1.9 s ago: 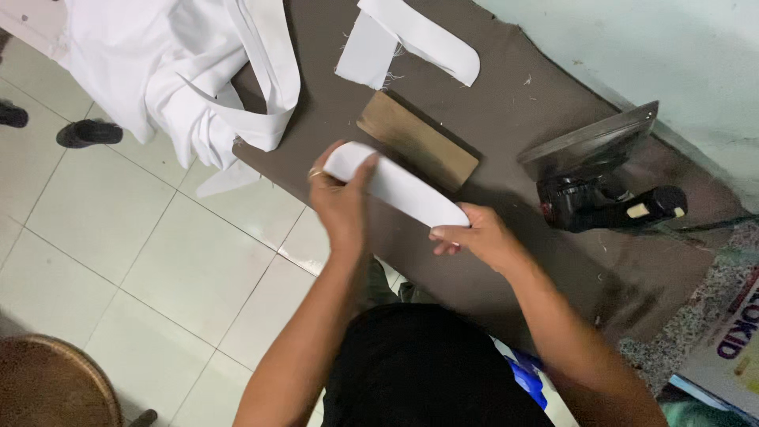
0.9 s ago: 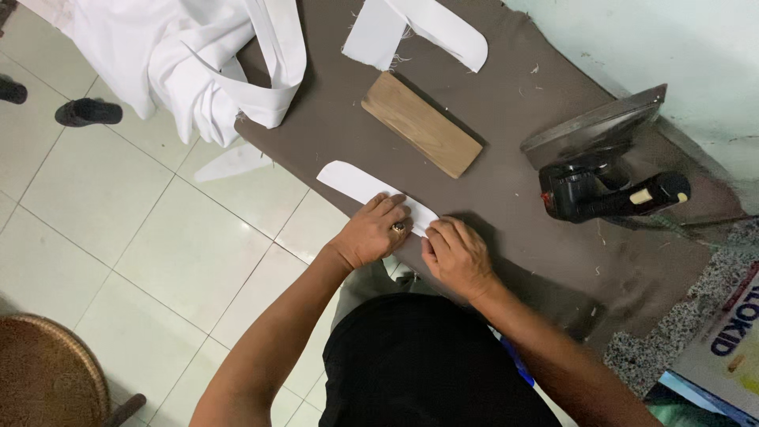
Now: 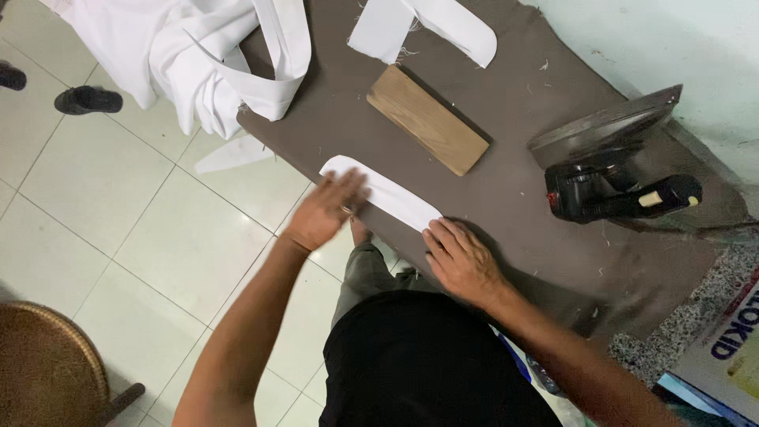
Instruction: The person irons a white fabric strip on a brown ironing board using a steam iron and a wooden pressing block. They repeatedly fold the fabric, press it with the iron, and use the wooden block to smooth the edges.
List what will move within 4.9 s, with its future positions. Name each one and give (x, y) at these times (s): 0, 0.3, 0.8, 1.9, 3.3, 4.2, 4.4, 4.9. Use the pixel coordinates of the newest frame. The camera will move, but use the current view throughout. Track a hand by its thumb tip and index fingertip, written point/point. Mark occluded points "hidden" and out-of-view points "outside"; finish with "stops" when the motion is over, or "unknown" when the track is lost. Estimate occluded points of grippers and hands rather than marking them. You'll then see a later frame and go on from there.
steam iron with black handle: (608, 164) (608, 164) (608, 164) (565, 216) (426, 224) (492, 267) (503, 289) (528, 300)
wooden pressing block: (428, 120) (428, 120) (428, 120) (428, 120) (428, 120) (379, 181) (408, 196) (383, 196)
left hand: (358, 206)/(367, 197) (365, 201)/(371, 183) (424, 234)/(421, 220) (416, 220)/(384, 187) (349, 143)/(328, 101) (394, 229)/(421, 199) (415, 242)/(449, 222) (398, 241)/(427, 209)
right hand: (427, 251)/(424, 234) (426, 255)/(422, 233) (441, 264)/(436, 242) (565, 214)/(576, 220) (388, 209)/(423, 209) (439, 293)/(477, 280) (459, 317)/(490, 302) (511, 304)/(535, 303)

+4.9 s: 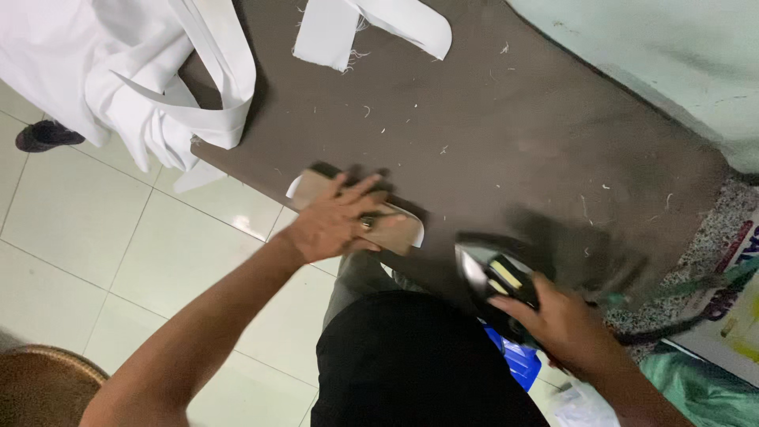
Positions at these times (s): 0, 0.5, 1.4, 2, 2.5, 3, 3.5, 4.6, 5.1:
white rounded fabric strip: (356, 211) (356, 211) (356, 211) (356, 211) (356, 211) (343, 204) (208, 128) (376, 211) (376, 211)
steam iron with black handle: (516, 294) (426, 232) (552, 252) (560, 245) (560, 245) (560, 245) (562, 247) (357, 162) (389, 203)
wooden pressing block: (355, 212) (267, 173) (401, 227) (414, 225) (305, 187) (419, 212) (396, 87) stops
left hand: (379, 252)/(403, 217) (309, 197)/(312, 156) (424, 268)/(450, 234) (324, 208)/(302, 173) (242, 196)/(219, 174) (320, 195)/(284, 171) (245, 117)/(234, 111) (274, 197)/(241, 166) (342, 90)/(352, 56)
right hand: (499, 301)/(524, 293) (391, 244)/(424, 223) (543, 243)/(558, 247) (398, 241)/(390, 209) (285, 203)/(266, 176) (399, 226)/(390, 193) (565, 228)/(585, 228) (303, 135)/(350, 122) (344, 180)/(399, 159)

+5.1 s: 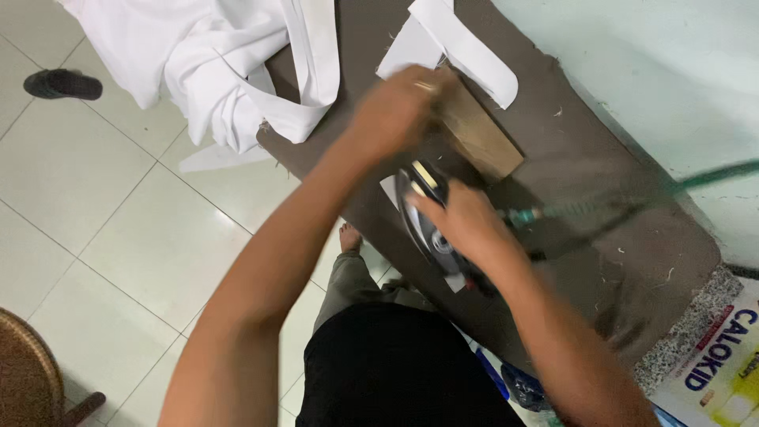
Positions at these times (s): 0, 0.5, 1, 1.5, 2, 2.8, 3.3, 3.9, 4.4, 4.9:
steam iron with black handle: (441, 225) (494, 299) (506, 312) (553, 368) (475, 273) (505, 301) (622, 250) (624, 267) stops
wooden pressing block: (472, 123) (442, 154) (406, 183) (444, 253) (353, 147) (386, 178) (452, 272) (472, 276) (424, 220) (443, 231)
left hand: (423, 115)/(442, 88) (469, 162)/(482, 157) (411, 212)/(432, 207) (460, 280)/(467, 276) (381, 174)/(389, 120) (391, 200)/(409, 190) (469, 283)/(473, 273) (459, 288)/(492, 281) (328, 247)/(340, 224) (398, 194)/(391, 156)
right hand: (410, 195)/(453, 187) (467, 294)/(497, 293) (475, 304)/(502, 293) (538, 356)/(563, 334) (439, 267)/(471, 256) (470, 305)/(497, 286) (622, 271)/(634, 272) (480, 298)/(494, 273) (390, 212)/(402, 182) (408, 227)/(417, 196)

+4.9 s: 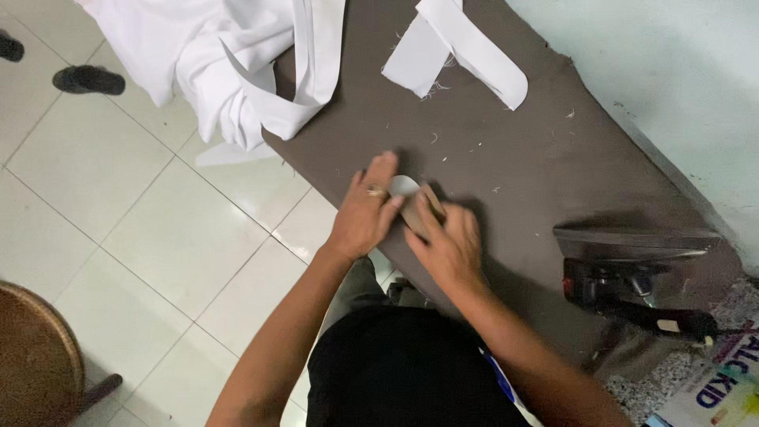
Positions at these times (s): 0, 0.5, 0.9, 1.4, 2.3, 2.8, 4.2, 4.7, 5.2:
white rounded fabric strip: (429, 222) (429, 222) (429, 222) (432, 227) (336, 56) stops
white rounded fabric strip: (476, 52) (476, 52) (476, 52) (476, 52) (456, 64) (395, 233) (403, 219) stops
steam iron with black handle: (629, 276) (629, 276) (629, 276) (629, 276) (629, 276) (629, 276) (629, 276) (629, 276) (597, 286)
wooden pressing block: (445, 235) (429, 208) (431, 238) (481, 316) (516, 197) (523, 183) (529, 143) stops
left hand: (401, 196)/(395, 158) (380, 181)/(363, 141) (389, 166)/(372, 153) (404, 195)/(389, 177) (405, 141)/(407, 92) (389, 214)/(385, 210) (417, 238)/(410, 238) (452, 250)/(415, 206) (456, 246)/(404, 196)
right hand: (410, 229)/(419, 199) (395, 199)/(402, 164) (393, 230)/(402, 197) (449, 322)/(445, 296) (483, 114)/(489, 109) (482, 217)/(504, 188) (424, 289)/(447, 251) (491, 312)/(508, 288) (586, 309)/(603, 297)

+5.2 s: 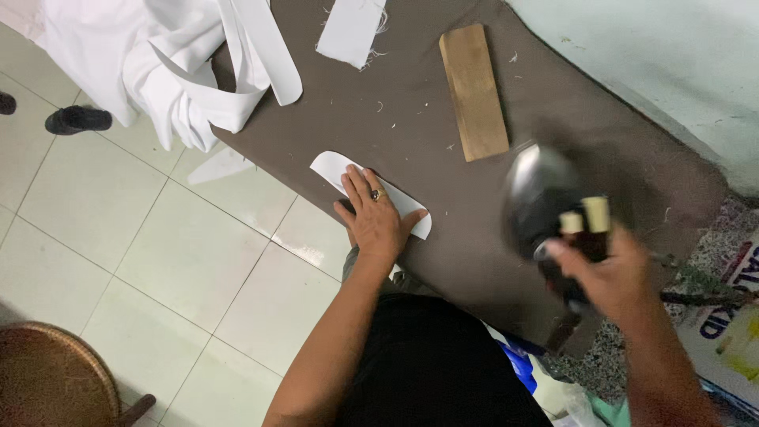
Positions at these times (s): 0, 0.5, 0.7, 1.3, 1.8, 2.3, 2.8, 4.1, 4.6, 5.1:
steam iron with black handle: (557, 223) (471, 241) (440, 212) (374, 164) (354, 145) (335, 137) (404, 182) (481, 241) (582, 182) (581, 190)
wooden pressing block: (474, 93) (474, 93) (474, 93) (474, 93) (474, 93) (474, 93) (474, 93) (360, 165) (409, 204) (357, 171)
left hand: (426, 212)/(364, 171) (388, 197)/(363, 167) (340, 180)/(320, 155) (316, 168)/(309, 170) (307, 203)/(302, 199) (305, 198)/(300, 191) (332, 189)/(322, 147) (368, 155)/(377, 160) (402, 206)/(406, 210) (360, 192)/(347, 174)
right hand: (555, 250)/(572, 235) (451, 244)/(475, 231) (419, 215)/(440, 199) (347, 161)/(366, 138) (323, 153)/(342, 131) (302, 145)/(316, 122) (376, 172)/(405, 164) (457, 241)/(485, 237) (579, 207)/(592, 207) (511, 265)/(515, 260)

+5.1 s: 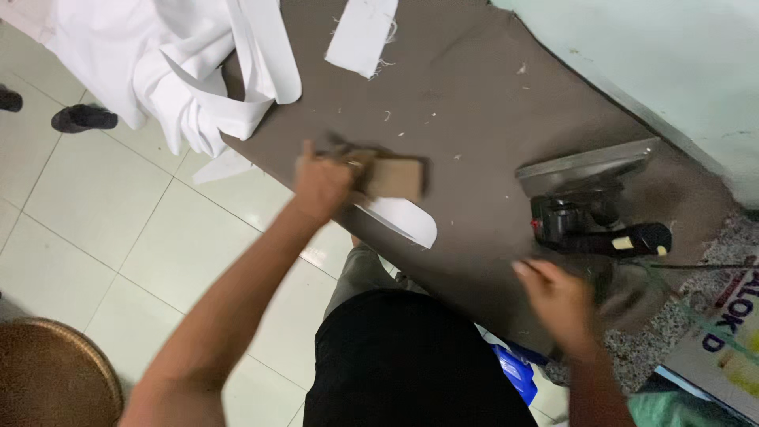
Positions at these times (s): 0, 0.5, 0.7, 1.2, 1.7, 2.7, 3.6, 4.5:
white rounded fabric strip: (383, 210) (368, 197) (374, 209) (374, 196) (376, 204) (384, 197) (380, 198) (378, 196)
steam iron with black handle: (589, 202) (589, 202) (589, 202) (589, 202) (589, 202) (589, 202) (461, 214) (439, 214)
wooden pressing block: (364, 176) (416, 111) (423, 108) stops
left hand: (367, 196)/(354, 178) (347, 181)/(322, 159) (358, 178)/(349, 177) (355, 184)/(354, 170) (414, 239)/(417, 226) (434, 235)/(433, 235) (425, 250)/(423, 240) (371, 196)/(349, 170)
right hand: (516, 273)/(519, 267) (410, 138)/(417, 105) (367, 185)/(350, 150) (422, 208)/(444, 205) (441, 243)/(431, 222) (505, 247)/(510, 254) (418, 213)/(452, 187) (398, 191)/(436, 180)

